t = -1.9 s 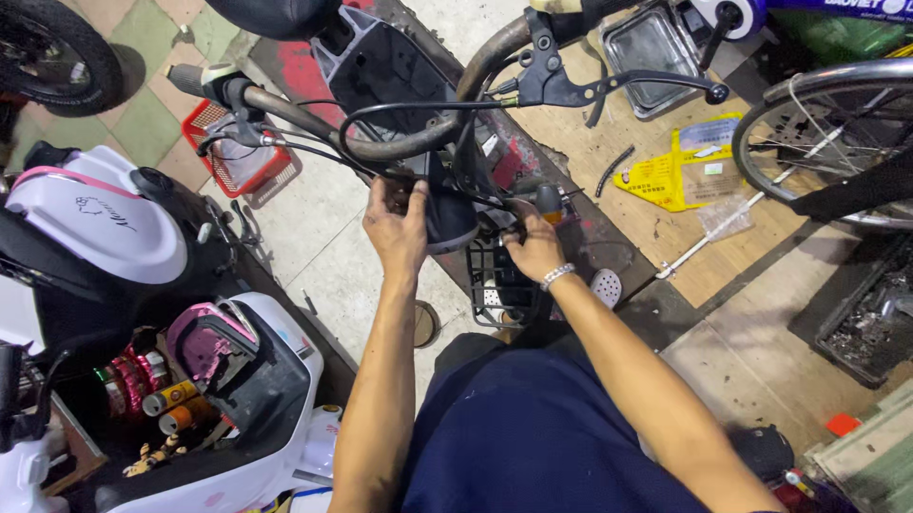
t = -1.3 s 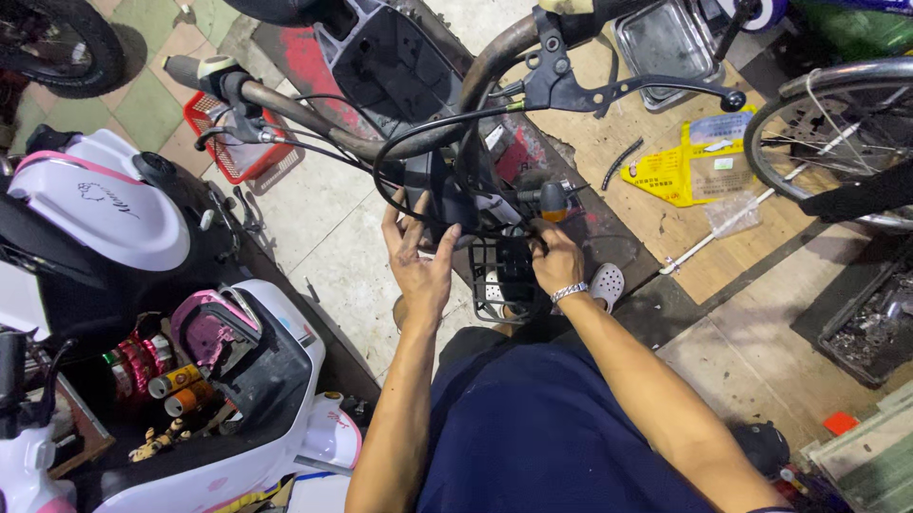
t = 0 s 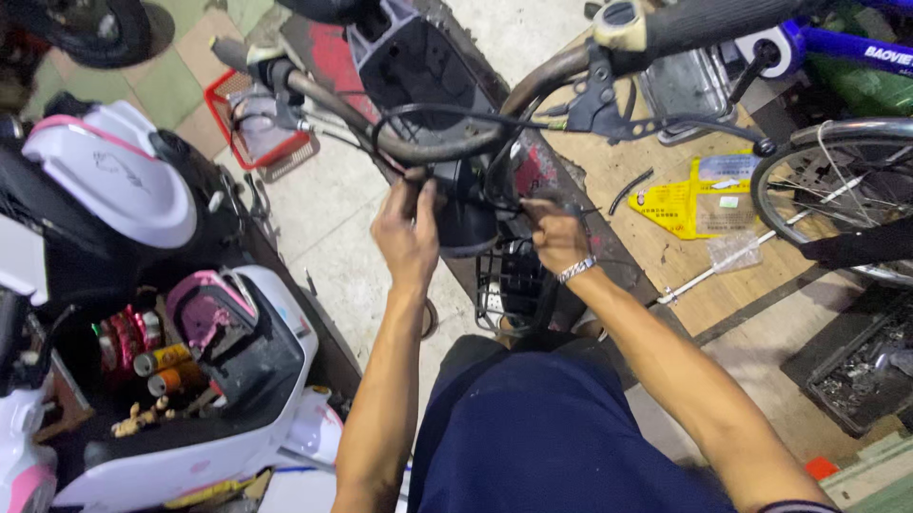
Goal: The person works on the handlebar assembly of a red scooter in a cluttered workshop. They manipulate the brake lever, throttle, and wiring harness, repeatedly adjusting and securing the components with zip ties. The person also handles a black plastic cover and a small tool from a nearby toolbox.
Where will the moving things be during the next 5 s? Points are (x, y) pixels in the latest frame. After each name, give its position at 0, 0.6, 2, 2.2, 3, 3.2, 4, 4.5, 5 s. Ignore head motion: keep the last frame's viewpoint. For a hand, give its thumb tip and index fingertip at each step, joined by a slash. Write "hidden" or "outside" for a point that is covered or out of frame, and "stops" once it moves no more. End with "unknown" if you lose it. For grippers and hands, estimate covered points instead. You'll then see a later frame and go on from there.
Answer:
black brake cable: (428, 180) (441, 174) (442, 167) (442, 158) (448, 157) (447, 154) (443, 157) (413, 151) (432, 198)
left hand: (431, 184)/(426, 174) (448, 182)/(440, 170) (446, 170)/(445, 171) (455, 166)/(453, 172) (453, 168)/(450, 163) (454, 169)/(451, 160) (436, 163)/(419, 156) (407, 158)/(403, 146) (429, 193)/(425, 179)
right hand: (534, 226)/(527, 214) (518, 208)/(523, 205) (520, 228)/(526, 219) (497, 201)/(526, 180) (488, 187)/(518, 158) (498, 192)/(524, 159) (507, 195)/(529, 163) (506, 202)/(534, 161) (523, 235)/(552, 195)

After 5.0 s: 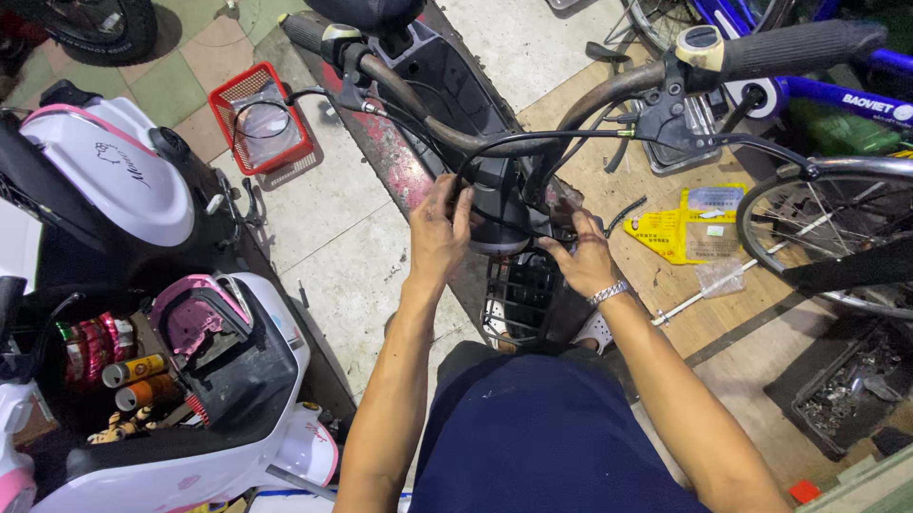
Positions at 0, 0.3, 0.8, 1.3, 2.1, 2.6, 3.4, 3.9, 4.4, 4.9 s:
black brake cable: (462, 200) (460, 197) (448, 223) (462, 248) (452, 264) (459, 250) (478, 244) (500, 259) (433, 277) (429, 301)
left hand: (470, 191)/(465, 178) (475, 195)/(464, 182) (476, 225)/(466, 218) (522, 248)/(505, 249) (513, 251)/(509, 252) (528, 240)/(522, 248) (577, 218)/(577, 230) (561, 194)/(549, 194) (563, 181)/(559, 184) (562, 182)/(560, 186)
right hand: (542, 243)/(570, 206) (563, 250)/(571, 238) (560, 259)/(558, 254) (574, 254)/(566, 256) (638, 236)/(628, 241) (603, 207)/(597, 214) (588, 176)/(588, 184) (546, 169)/(541, 177) (528, 183)/(535, 192) (534, 185)/(540, 196)

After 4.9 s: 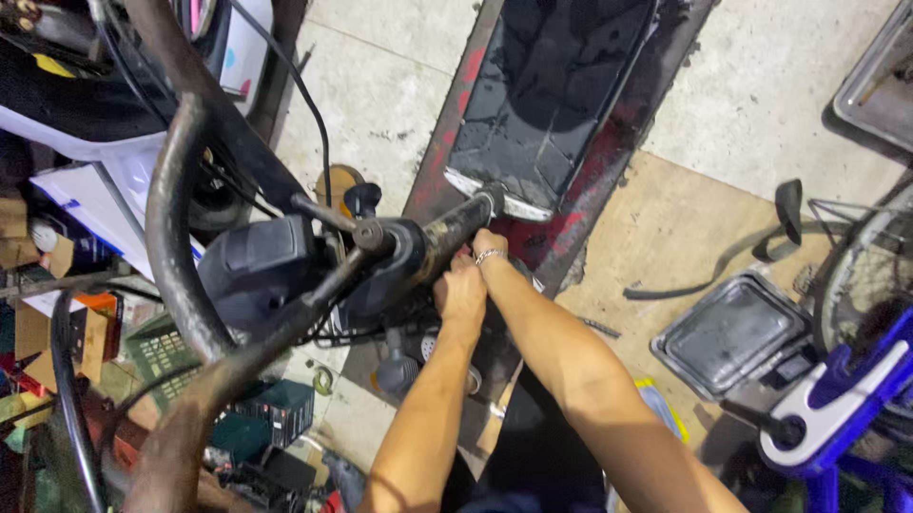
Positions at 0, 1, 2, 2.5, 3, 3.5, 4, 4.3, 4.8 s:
black brake cable: (214, 200) (147, 327) (268, 285) (295, 264) (301, 266) (346, 282) (339, 275) (329, 282) (362, 262)
left hand: (468, 266)/(466, 265) (279, 405)/(239, 384) (307, 338)/(300, 327) (338, 336)/(337, 328) (332, 355)/(327, 334) (360, 380)/(351, 366) (330, 356)/(332, 326) (325, 330)/(331, 327) (355, 344)/(342, 331)
right hand: (479, 228)/(477, 240) (409, 376)/(414, 381) (342, 375)/(361, 344) (357, 335)/(373, 307) (309, 279)/(322, 239) (280, 273)/(284, 243) (295, 258)/(300, 238) (292, 267)/(299, 237) outside

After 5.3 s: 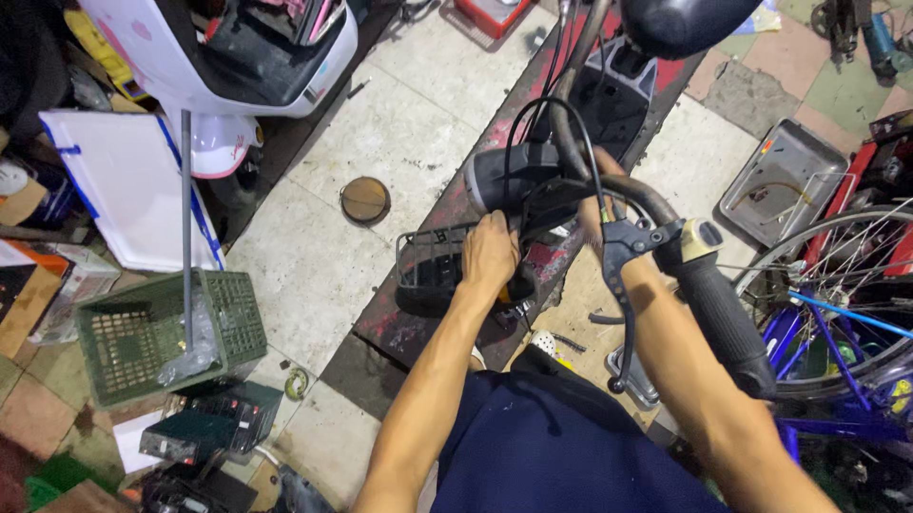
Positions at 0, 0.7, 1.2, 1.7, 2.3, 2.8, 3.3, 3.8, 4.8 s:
black brake cable: (508, 164) (515, 140) (516, 111) (517, 85) (523, 84) (518, 103) hidden hidden hidden
left hand: (509, 228)/(501, 223) (502, 207)/(501, 199) (502, 176)/(512, 154) (520, 142)/(516, 131) (512, 152)/(511, 136) (505, 146)/(501, 124) (519, 316)/(509, 306) (781, 251)/(784, 213) outside
right hand: (582, 207)/(585, 207) (513, 189)/(543, 174) (503, 184)/(536, 157) (536, 168)/(545, 155) (535, 166)/(541, 150) (546, 170)/(555, 151) (561, 199)/(559, 195) (826, 292)/(835, 260) outside

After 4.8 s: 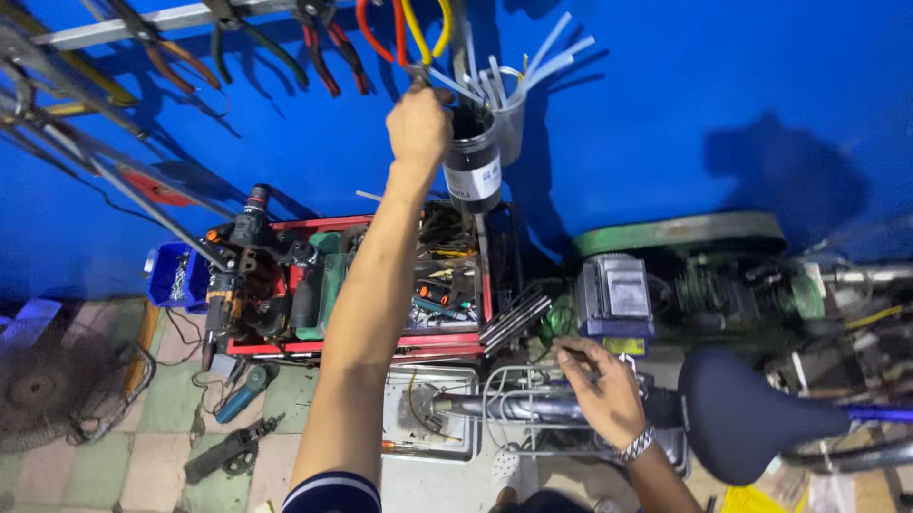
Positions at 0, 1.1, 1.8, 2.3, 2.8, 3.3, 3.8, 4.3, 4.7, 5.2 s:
black zip tie: (451, 114) outside outside hidden hidden hidden outside outside outside outside
left hand: (444, 114)/(446, 102) outside outside outside outside outside outside outside outside outside
right hand: (563, 355)/(561, 342) outside outside outside outside outside outside outside outside outside

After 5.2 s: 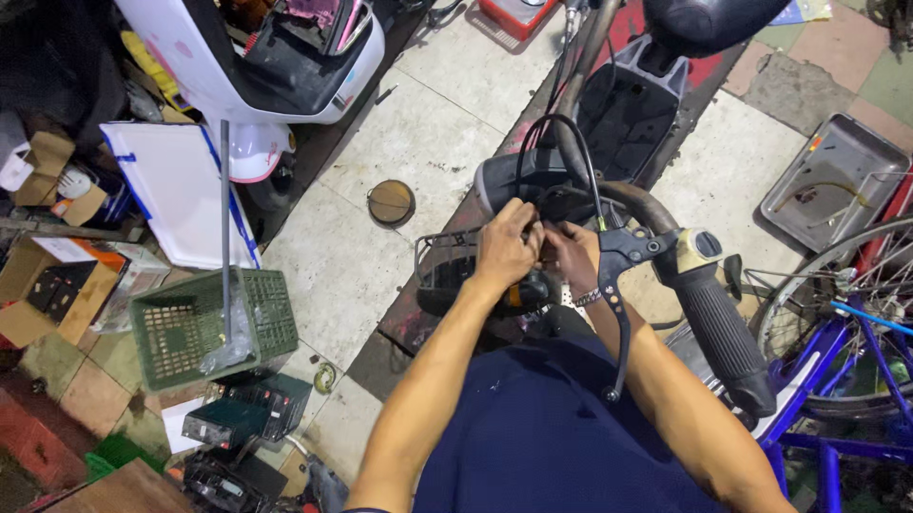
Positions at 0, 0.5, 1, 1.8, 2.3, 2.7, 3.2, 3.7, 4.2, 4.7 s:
black brake cable: (521, 164) (519, 171) (495, 179) stops
black zip tie: (542, 228) (528, 237) (529, 226) (522, 230) (520, 231) (520, 230) (516, 227) (522, 227) (519, 227) (527, 234)
left hand: (531, 229)/(528, 218) (534, 249)/(527, 248) (515, 220)/(521, 229) (503, 222)/(511, 223) (498, 224)/(509, 226) (500, 223)/(510, 224) (497, 218)/(505, 222) (511, 220)/(517, 224) (509, 219)/(514, 224) (520, 229)/(523, 229)

